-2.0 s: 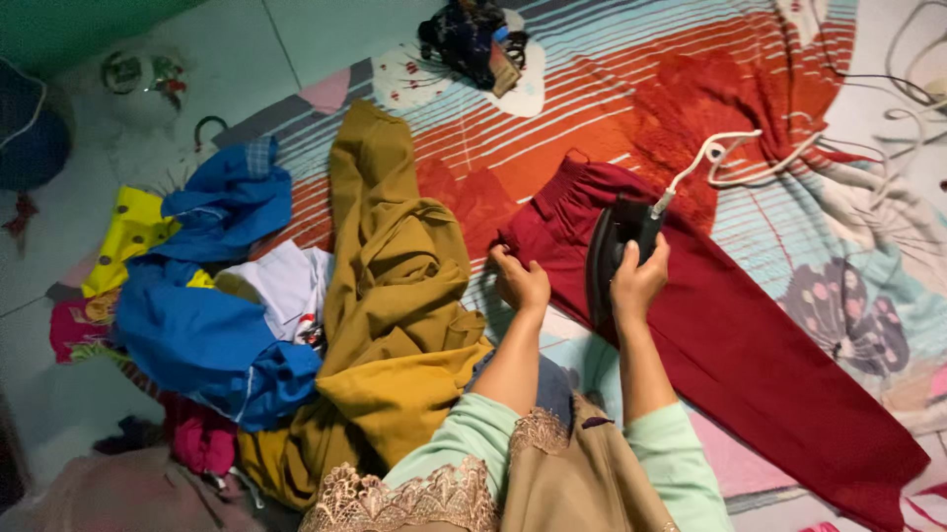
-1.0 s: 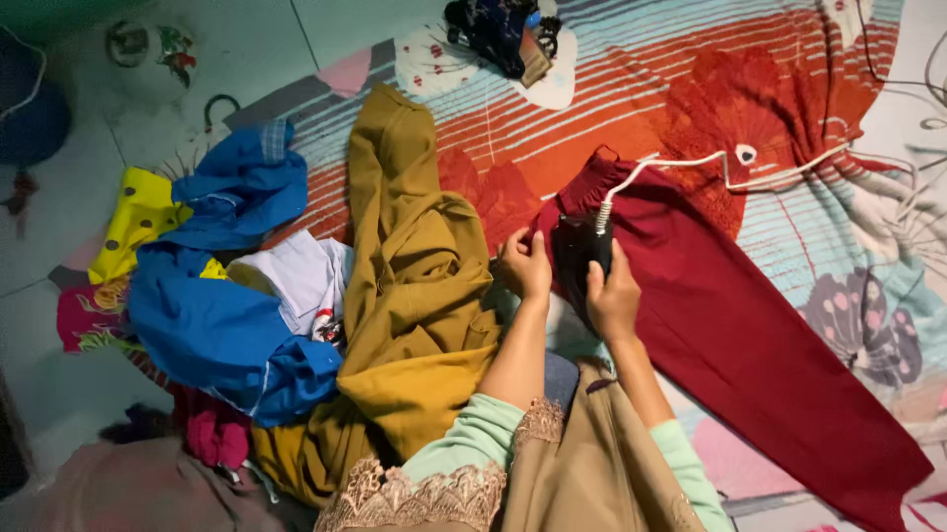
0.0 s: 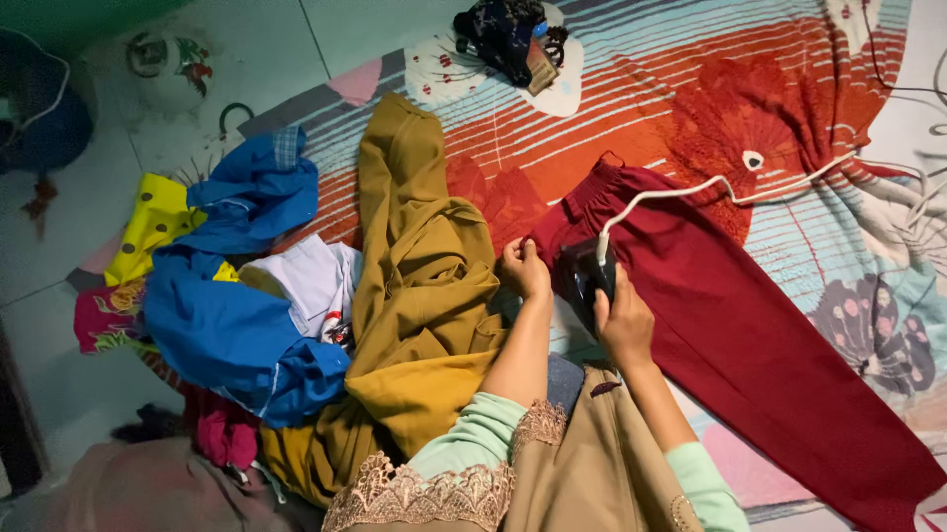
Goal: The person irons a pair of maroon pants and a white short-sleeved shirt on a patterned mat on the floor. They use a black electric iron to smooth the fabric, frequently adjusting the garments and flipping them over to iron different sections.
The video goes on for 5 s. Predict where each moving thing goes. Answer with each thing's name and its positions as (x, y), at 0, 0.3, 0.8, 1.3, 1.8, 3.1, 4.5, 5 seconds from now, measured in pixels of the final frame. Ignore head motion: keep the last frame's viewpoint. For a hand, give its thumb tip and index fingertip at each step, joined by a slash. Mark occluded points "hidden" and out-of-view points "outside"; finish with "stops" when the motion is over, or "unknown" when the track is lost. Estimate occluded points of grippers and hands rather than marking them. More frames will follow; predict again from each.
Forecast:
black electric iron: (587, 276) (607, 255) (578, 230) (642, 315) (667, 340) (660, 244) (691, 287) (668, 208)
maroon pants: (731, 328) (731, 332) (724, 341) (733, 334) (742, 346) stops
left hand: (530, 241)/(526, 242) (532, 242)/(530, 242) (532, 246)/(527, 246) (525, 238)/(520, 239) (537, 238)/(520, 230) (602, 300)/(597, 260) stops
right hand: (600, 292)/(619, 263) (625, 258)/(647, 238) (582, 235)/(604, 217) (659, 332)/(665, 299) (684, 355)/(696, 325) (679, 239)/(692, 216) (712, 282)/(732, 263) (686, 199)/(703, 176)

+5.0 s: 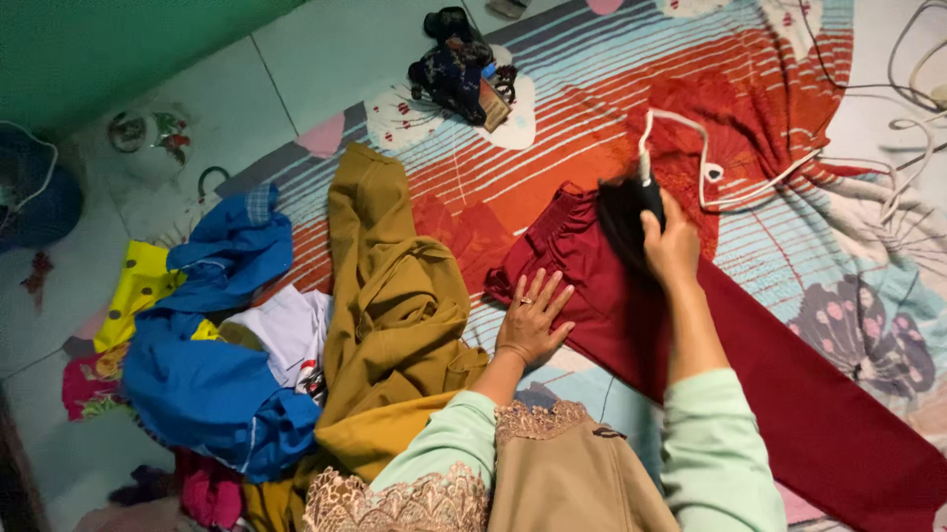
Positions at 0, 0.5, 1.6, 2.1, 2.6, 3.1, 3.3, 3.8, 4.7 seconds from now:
black electric iron: (630, 222) (669, 284) (685, 251) (690, 280) (641, 340) (761, 333) (754, 317) (701, 263) (835, 305)
left hand: (572, 324)/(571, 284) (572, 322)/(572, 283) (573, 323)/(572, 284) (572, 322)/(572, 284) (569, 321)/(567, 281) (570, 320)/(568, 281) (572, 314)/(567, 280) (660, 359)/(655, 309) (681, 374)/(688, 338)
right hand: (646, 212)/(660, 187) (689, 282)/(700, 258) (707, 245)/(721, 223) (709, 279)/(726, 256) (664, 349)/(678, 325) (789, 341)/(815, 324) (781, 319)/(804, 301) (722, 270)/(744, 246) (911, 520)/outside

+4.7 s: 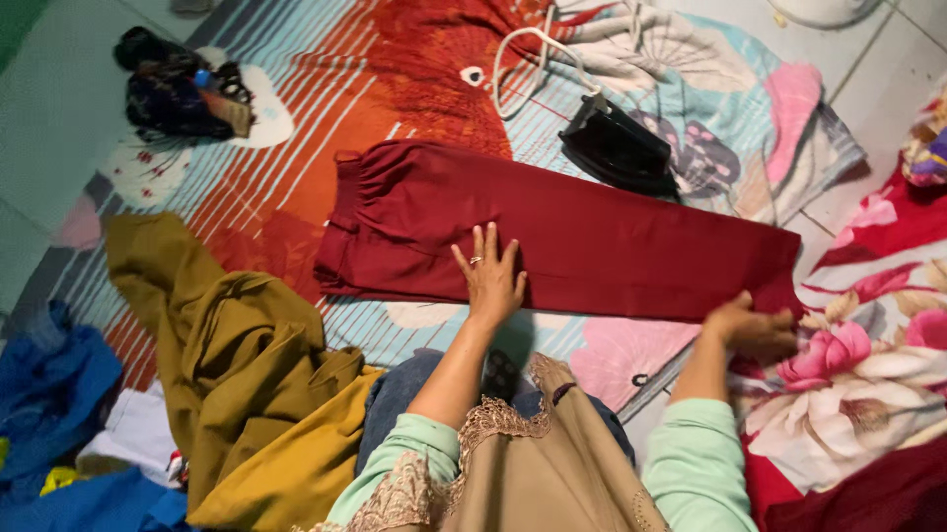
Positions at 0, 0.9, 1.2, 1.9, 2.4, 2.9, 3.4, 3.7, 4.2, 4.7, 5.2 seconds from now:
black electric iron: (618, 146) (618, 146) (618, 146) (604, 146) (634, 170) (618, 281) (538, 222) (475, 173) (465, 172) (571, 230) (525, 248)
maroon pants: (559, 239) (547, 241) (543, 238) (536, 241) (512, 244) (524, 239) (489, 247) (487, 254) (495, 252) (500, 246) (471, 231)
left hand: (524, 275)/(514, 241) (523, 277)/(519, 266) (527, 278)/(525, 267) (474, 237)/(443, 223) (450, 230)/(448, 206) (499, 248)/(506, 238) (430, 266)/(430, 231) (448, 295)/(459, 273) (477, 276)/(462, 250) (420, 241)/(422, 223) (398, 234)/(404, 219)
right hand: (749, 296)/(783, 315) (747, 331)/(746, 335) (757, 322)/(757, 334) (618, 165)/(639, 130) (632, 168)/(650, 158) (620, 272)/(638, 268) (534, 204)/(552, 192) (470, 167)/(482, 150) (464, 166)/(468, 145) (576, 224)/(588, 210) (537, 241)/(537, 247)

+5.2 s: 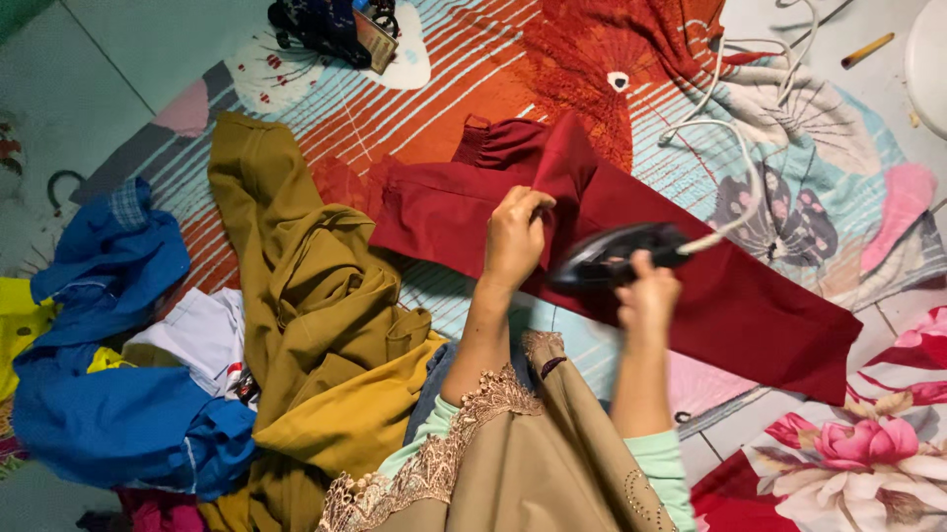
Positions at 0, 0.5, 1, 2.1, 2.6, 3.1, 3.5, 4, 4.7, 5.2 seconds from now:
black electric iron: (620, 256) (630, 254) (617, 290) (638, 251) (849, 225) (796, 198) (810, 191) stops
maroon pants: (604, 229) (603, 227) (605, 242) (603, 243) (614, 243) (614, 243) (616, 255) (688, 293) (643, 244) (634, 243)
left hand: (536, 214)/(550, 201) (541, 214)/(553, 200) (547, 213)/(560, 199) (594, 270)/(613, 195) (603, 295)/(614, 258) (605, 270)/(605, 237) (436, 217)/(395, 217) (520, 234)/(511, 233) (650, 296)/(662, 269) (644, 307)/(659, 271)
right hand: (639, 252)/(637, 258) (652, 244)/(649, 255) (639, 286)/(639, 307) (652, 246)/(668, 230) (778, 203)/(784, 212) (727, 176)/(743, 186) (637, 224)/(650, 204) (643, 297)/(659, 261) (832, 334)/(850, 332) (780, 331)/(822, 350)

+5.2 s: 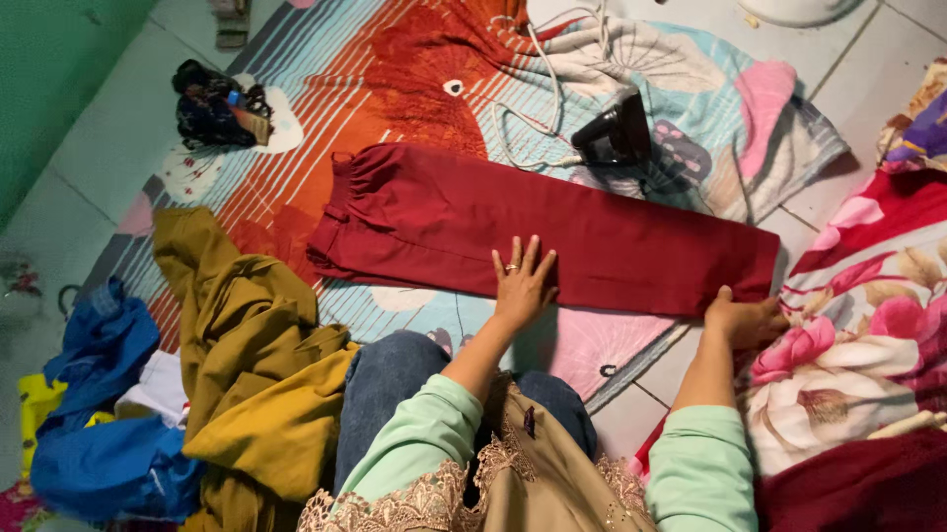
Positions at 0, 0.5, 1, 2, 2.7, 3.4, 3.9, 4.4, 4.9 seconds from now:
black electric iron: (613, 136) (613, 136) (613, 136) (613, 136) (613, 136) (661, 123) (642, 224) (551, 212) (624, 231)
maroon pants: (547, 236) (500, 227) (473, 226) (477, 221) (492, 231) (464, 232) stops
left hand: (554, 290)/(553, 251) (538, 226)/(561, 224) (509, 251)/(498, 213) (496, 249)/(496, 220) (527, 266)/(524, 234) (513, 277)/(510, 260) stops
right hand: (726, 291)/(779, 301) (621, 260)/(651, 240) (625, 246)/(640, 227) (615, 212)/(643, 192) (619, 281)/(628, 261) (595, 148)/(605, 142) (660, 227)/(667, 202) (561, 207)/(571, 192) (624, 222)/(636, 208)

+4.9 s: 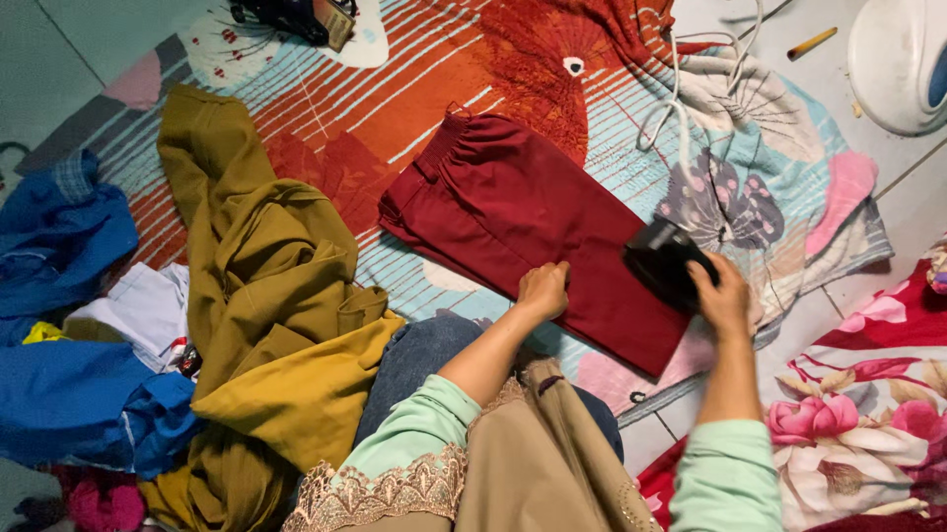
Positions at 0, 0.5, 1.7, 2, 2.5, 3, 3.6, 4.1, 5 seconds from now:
black electric iron: (670, 265) (795, 209) (749, 183) stops
maroon pants: (536, 239) (536, 239) (536, 239) (548, 239) (484, 197) (491, 202) (610, 344) outside outside
left hand: (558, 287)/(563, 275) (570, 284)/(568, 267) (580, 287)/(589, 260) (587, 291)/(593, 264) (509, 236)/(529, 235) (483, 246)/(474, 256) (524, 283)/(559, 282) (702, 461)/(721, 406) outside
right hand: (691, 264)/(702, 253) (745, 194)/(757, 181) (674, 231)/(693, 216) (671, 319)/(698, 320) (509, 173)/(529, 176) (552, 224)/(577, 218) (665, 389)/(664, 356) outside outside

